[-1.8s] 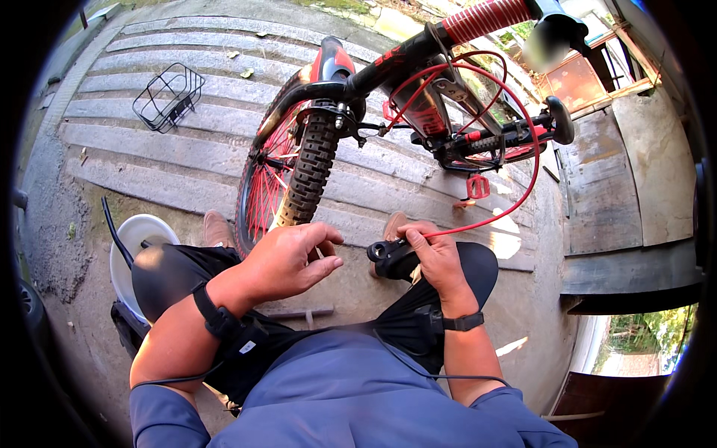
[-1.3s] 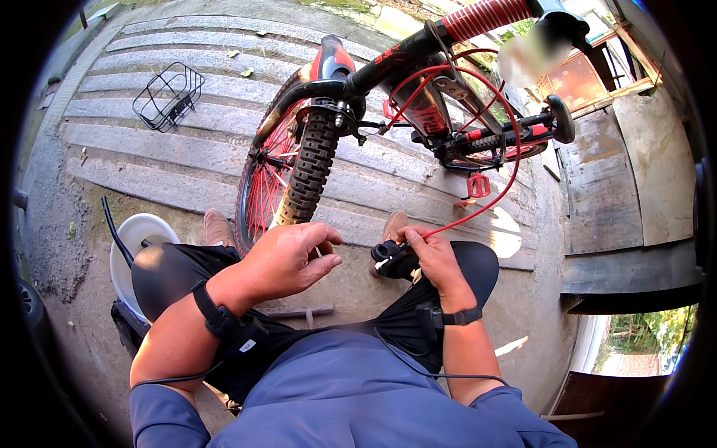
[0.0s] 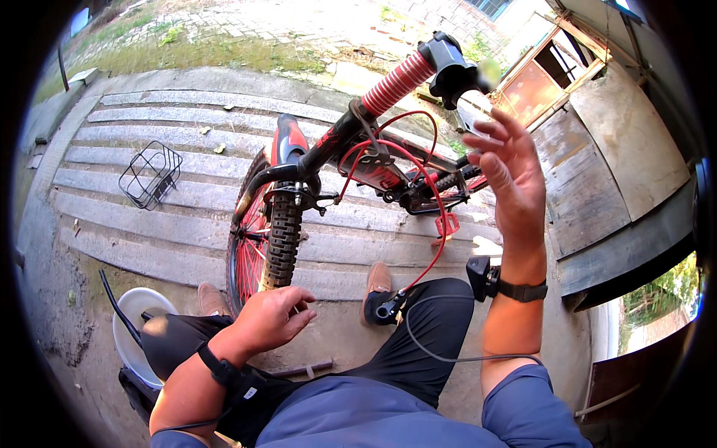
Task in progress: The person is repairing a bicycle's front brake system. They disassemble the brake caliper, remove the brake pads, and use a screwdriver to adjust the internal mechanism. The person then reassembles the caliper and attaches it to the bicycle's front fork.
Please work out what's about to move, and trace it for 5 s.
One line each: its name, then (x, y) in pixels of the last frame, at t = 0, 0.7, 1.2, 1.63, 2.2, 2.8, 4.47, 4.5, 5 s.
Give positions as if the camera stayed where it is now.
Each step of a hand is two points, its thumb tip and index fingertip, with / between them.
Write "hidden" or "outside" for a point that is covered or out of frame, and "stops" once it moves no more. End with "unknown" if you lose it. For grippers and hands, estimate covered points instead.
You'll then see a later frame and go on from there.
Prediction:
black and red bicycle: (353, 168) (353, 168) (354, 169) (352, 163) (346, 160) (354, 139) stops
left hand: (311, 315)/(308, 302) (294, 295)/(282, 273) (283, 294)/(262, 252) (253, 272)/(236, 230) (214, 227)/(196, 198) (181, 223)/(169, 206) (187, 226)/(182, 217) stops
right hand: (483, 153)/(491, 113) (483, 96)/(443, 30) (457, 73)/(436, 40) (436, 57)/(432, 35) (424, 54)/(436, 33) (394, 12)/(437, 35) (405, 44)/(413, 24) (406, 46)/(414, 24) (414, 54)/(411, 23)

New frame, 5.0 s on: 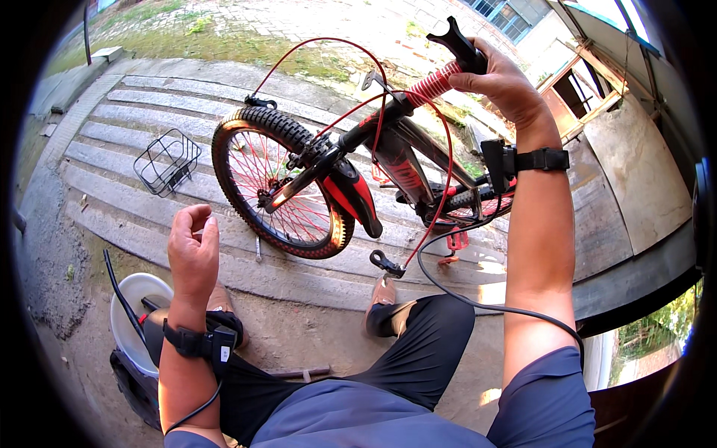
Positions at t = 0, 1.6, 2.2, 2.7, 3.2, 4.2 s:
left hand: (210, 220)/(206, 210) (217, 222)/(215, 212) (223, 223)/(221, 214) (229, 224)/(227, 215) stops
right hand: (450, 79)/(449, 47) (447, 71)/(451, 51) (444, 94)/(438, 76) (430, 87)/(426, 78) (427, 85)/(421, 76) (429, 93)/(423, 83)

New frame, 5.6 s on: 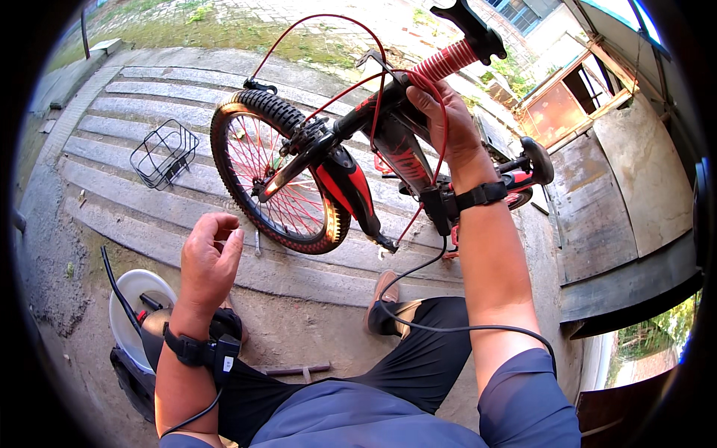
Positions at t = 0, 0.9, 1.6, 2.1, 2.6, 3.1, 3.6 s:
left hand: (236, 231)/(233, 223) (236, 231)/(233, 223) (235, 232)/(233, 224) (236, 232)/(233, 224) (235, 230)/(231, 222) (95, 264)/(96, 258) (170, 348)/(167, 349)
right hand: (412, 91)/(406, 76) (405, 84)/(410, 76) (406, 79)/(408, 75) (410, 86)/(407, 76) (411, 84)/(408, 76) (427, 74)/(412, 72) (444, 72)/(417, 81)

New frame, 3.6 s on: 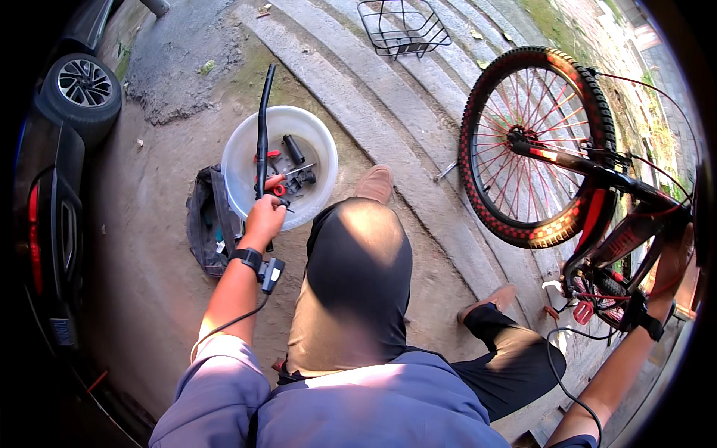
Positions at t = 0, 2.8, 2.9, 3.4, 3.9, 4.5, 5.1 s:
black folding hex key set: (278, 203) hidden hidden (287, 131) (489, 155) (499, 202) (463, 158)
small metal-framed stool: (390, 311) (390, 311) (390, 311) (390, 311) (390, 311) (362, 297) (381, 302)
left hand: (282, 206)/(276, 203) (271, 208)/(274, 196) (271, 207)/(276, 189) (276, 112)/(291, 115) (494, 109)/(506, 149) (505, 174)/(505, 191) (466, 132)/(465, 143)

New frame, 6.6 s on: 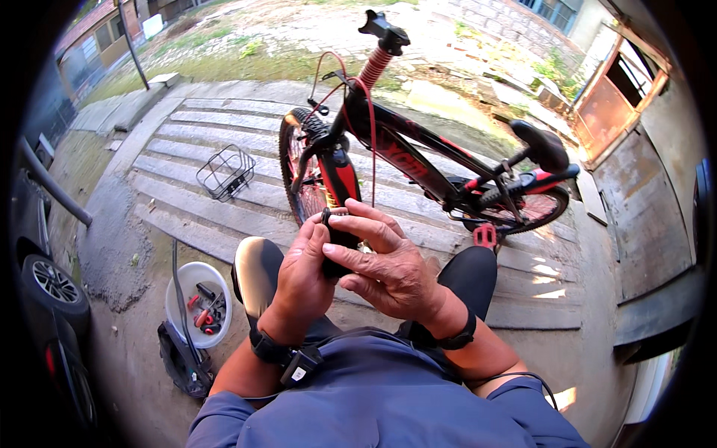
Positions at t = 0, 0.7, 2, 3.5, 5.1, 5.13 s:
black folding hex key set: (339, 241) (324, 224) (327, 240) (331, 247) (344, 256) (345, 256)
left hand: (315, 222)/(337, 207) (302, 209)/(328, 198) (335, 239)/(332, 216) (339, 254)/(335, 226) (349, 252)/(353, 237) (349, 252)/(353, 237)
right hand: (343, 277)/(331, 249) (327, 248)/(327, 203) (347, 248)/(341, 218) (348, 264)/(336, 223) (353, 225)/(363, 212) (353, 226)/(363, 212)

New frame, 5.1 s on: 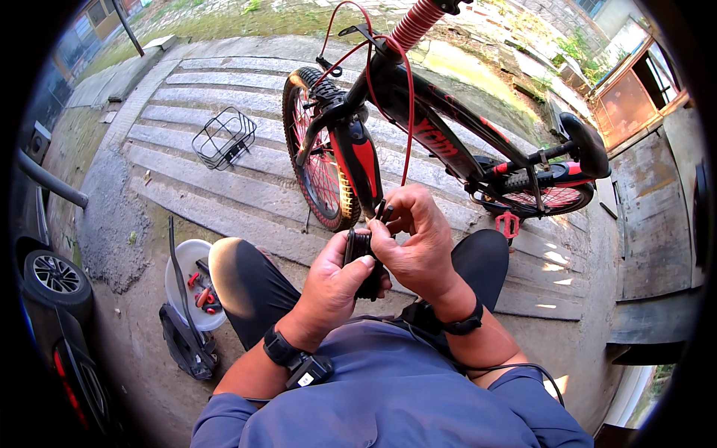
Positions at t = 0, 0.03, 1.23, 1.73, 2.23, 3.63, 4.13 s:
black folding hex key set: (363, 262) (363, 262) (355, 257) (355, 256) (355, 254) (344, 233) outside
left hand: (369, 257)/(373, 235) (369, 258)/(373, 235) (360, 245)/(365, 230) (360, 244)/(364, 231) (358, 245)/(362, 229) (333, 237)/(328, 207) outside
right hand: (375, 224)/(389, 210) (375, 225)/(389, 211) (364, 231)/(375, 225) (364, 231)/(374, 225) (377, 222)/(371, 227) (381, 199)/(369, 190) (403, 177)/(395, 164)

